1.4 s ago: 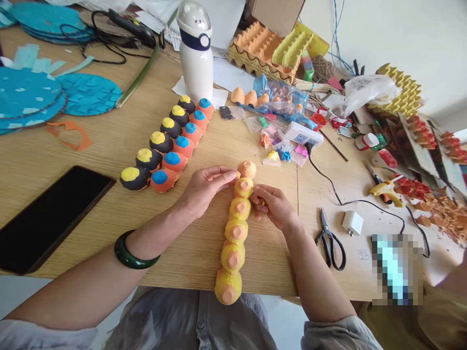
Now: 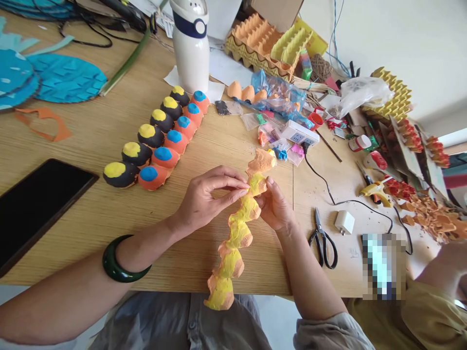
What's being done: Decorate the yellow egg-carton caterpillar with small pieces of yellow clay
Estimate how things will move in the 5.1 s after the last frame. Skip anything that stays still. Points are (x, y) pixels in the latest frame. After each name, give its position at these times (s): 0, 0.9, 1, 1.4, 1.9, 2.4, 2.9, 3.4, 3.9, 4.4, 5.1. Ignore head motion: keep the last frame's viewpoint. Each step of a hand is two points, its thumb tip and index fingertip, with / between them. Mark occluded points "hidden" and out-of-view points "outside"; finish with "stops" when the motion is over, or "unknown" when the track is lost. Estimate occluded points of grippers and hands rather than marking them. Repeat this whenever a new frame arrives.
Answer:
yellow and orange egg-carton caterpillar strip: (240, 231) (237, 233) (237, 234) (231, 236) (234, 236) (236, 237) (235, 239) (231, 239) (238, 242) (239, 239) (241, 238)
left hand: (246, 191)/(250, 191) (249, 188)/(253, 193) (249, 193)/(252, 197) (247, 201)/(243, 201) (248, 201)/(247, 199) (247, 197)/(241, 205) (241, 204)/(246, 201) (238, 203)/(217, 207) (239, 204)/(227, 210) (241, 202)/(242, 206) (248, 204)/(248, 207)
right hand: (266, 176)/(260, 190) (263, 173)/(256, 190) (261, 174)/(255, 190) (255, 181)/(248, 195) (254, 179)/(254, 197) (255, 179)/(254, 197) (249, 181)/(249, 199) (244, 182)/(247, 199) (248, 182)/(250, 199) (255, 179)/(256, 197) (254, 180)/(255, 196)

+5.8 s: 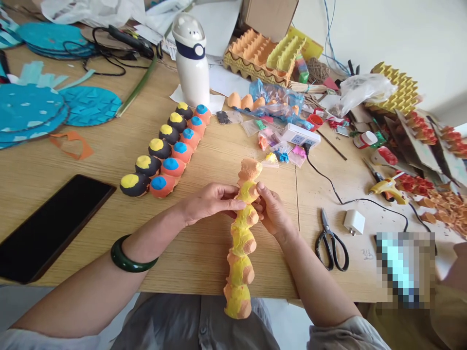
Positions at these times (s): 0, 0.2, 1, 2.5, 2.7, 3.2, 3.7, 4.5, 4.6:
yellow and orange egg-carton caterpillar strip: (243, 238) (240, 239) (242, 237) (224, 227) (225, 228) (227, 227) (224, 232) (229, 247) (229, 247)
left hand: (251, 206)/(254, 203) (249, 206)/(252, 202) (247, 201)/(238, 209) (239, 178)/(232, 185) (242, 181)/(235, 187) (242, 183)/(236, 186) (237, 178)/(241, 185) (249, 194)/(251, 185) (250, 194)/(251, 183)
right hand: (255, 183)/(257, 198) (254, 182)/(253, 199) (253, 183)/(257, 198) (261, 182)/(256, 182) (257, 191)/(259, 180) (260, 181)/(259, 188) (259, 184)/(258, 185) (253, 192)/(249, 192) (253, 192)/(249, 193)

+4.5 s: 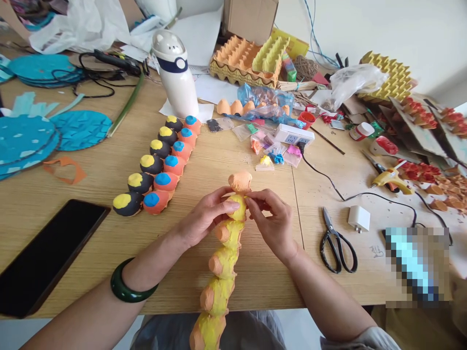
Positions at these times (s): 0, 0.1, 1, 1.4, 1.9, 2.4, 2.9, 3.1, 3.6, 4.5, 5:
yellow and orange egg-carton caterpillar strip: (225, 261) (225, 261) (212, 252) (212, 251) (212, 252) (207, 257) (209, 258) (208, 253) (207, 249) (203, 260) (204, 268)
small piece of yellow clay: hidden hidden hidden (242, 201) (251, 199) hidden hidden hidden hidden hidden hidden
left hand: (241, 202)/(245, 192) (242, 203)/(244, 190) (236, 198)/(235, 180) (235, 193)/(237, 179) (232, 194)/(239, 183) (232, 198)/(243, 197) (238, 202)/(250, 196) (233, 196)/(241, 192) (230, 191)/(239, 189) (235, 202)/(246, 208) (245, 217)/(244, 218)
right hand: (246, 200)/(243, 200) (247, 200)/(242, 202) (245, 206)/(236, 199) (247, 207)/(237, 199) (251, 201)/(251, 200) (249, 192)/(246, 203) (248, 191)/(249, 207) (258, 184)/(247, 197) (250, 204)/(235, 195) (243, 198)/(244, 211) (238, 201)/(242, 214)

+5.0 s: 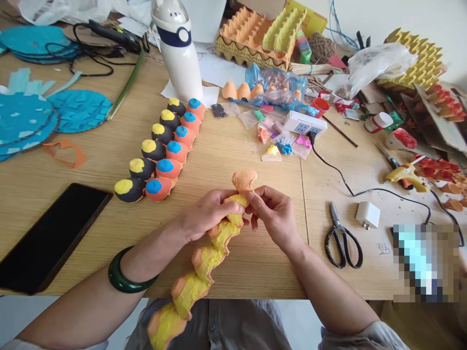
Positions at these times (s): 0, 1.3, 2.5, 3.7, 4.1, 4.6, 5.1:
yellow and orange egg-carton caterpillar strip: (208, 258) (225, 261) (222, 252) (231, 243) (232, 245) (235, 253) (235, 255)
small piece of yellow clay: hidden hidden hidden (264, 179) (260, 181) (252, 184) (246, 189)
left hand: (251, 209)/(250, 209) (252, 196)/(262, 197) (242, 183)/(249, 193) (243, 185)/(246, 176) (244, 189)/(245, 176) (251, 200)/(253, 182) (253, 204)/(255, 185)
right hand: (245, 192)/(248, 205) (247, 194)/(248, 197) (251, 189)/(257, 202) (264, 179)/(263, 180) (260, 182)/(261, 178) (258, 188)/(252, 185) (251, 191)/(243, 190)

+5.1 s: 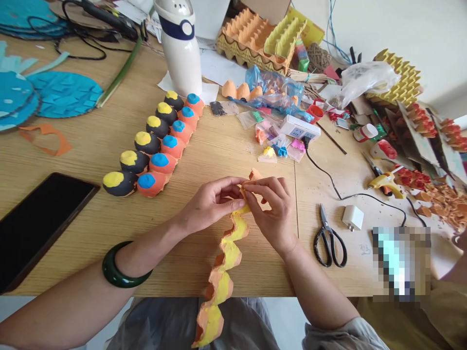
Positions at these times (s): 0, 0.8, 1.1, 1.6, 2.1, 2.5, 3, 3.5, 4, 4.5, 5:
left hand: (249, 202)/(251, 184) (243, 191)/(246, 174) (234, 175)/(241, 183) (236, 188)/(238, 174) (233, 182)/(243, 176) (234, 186)/(235, 187) (235, 187)/(240, 187) (236, 182)/(243, 186) (236, 191)/(243, 185) (236, 178)/(240, 188) (235, 177)/(240, 186)
right hand: (247, 190)/(240, 189) (255, 180)/(251, 172) (238, 194)/(240, 180) (229, 202)/(237, 182) (230, 200)/(240, 180) (230, 203)/(238, 179) (227, 204)/(238, 178) (228, 202)/(238, 179) (233, 197)/(237, 178) (234, 195)/(238, 178) (237, 193)/(238, 178)

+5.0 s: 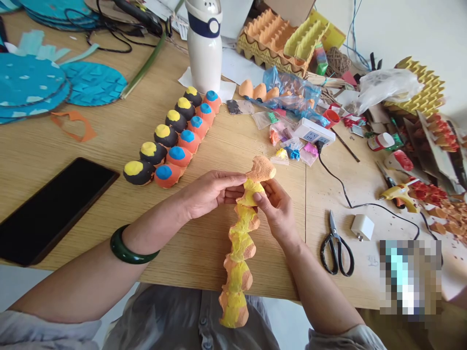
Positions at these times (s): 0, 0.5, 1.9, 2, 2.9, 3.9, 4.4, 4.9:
yellow and orange egg-carton caterpillar strip: (242, 243) (242, 246) (241, 247) (243, 247) (243, 231) (239, 237) (239, 239) (238, 243)
left hand: (251, 176)/(253, 185) (251, 187)/(252, 188) (257, 189)/(259, 176) (256, 189)/(259, 173) (258, 197)/(274, 182) (255, 186)/(254, 193) (256, 192)/(259, 195) (245, 195)/(250, 195)
right hand: (252, 192)/(252, 177) (250, 193)/(250, 179) (249, 192)/(249, 178) (250, 190)/(249, 178) (260, 182)/(263, 174) (257, 189)/(259, 176) (258, 187)/(258, 177) (255, 190)/(256, 178)

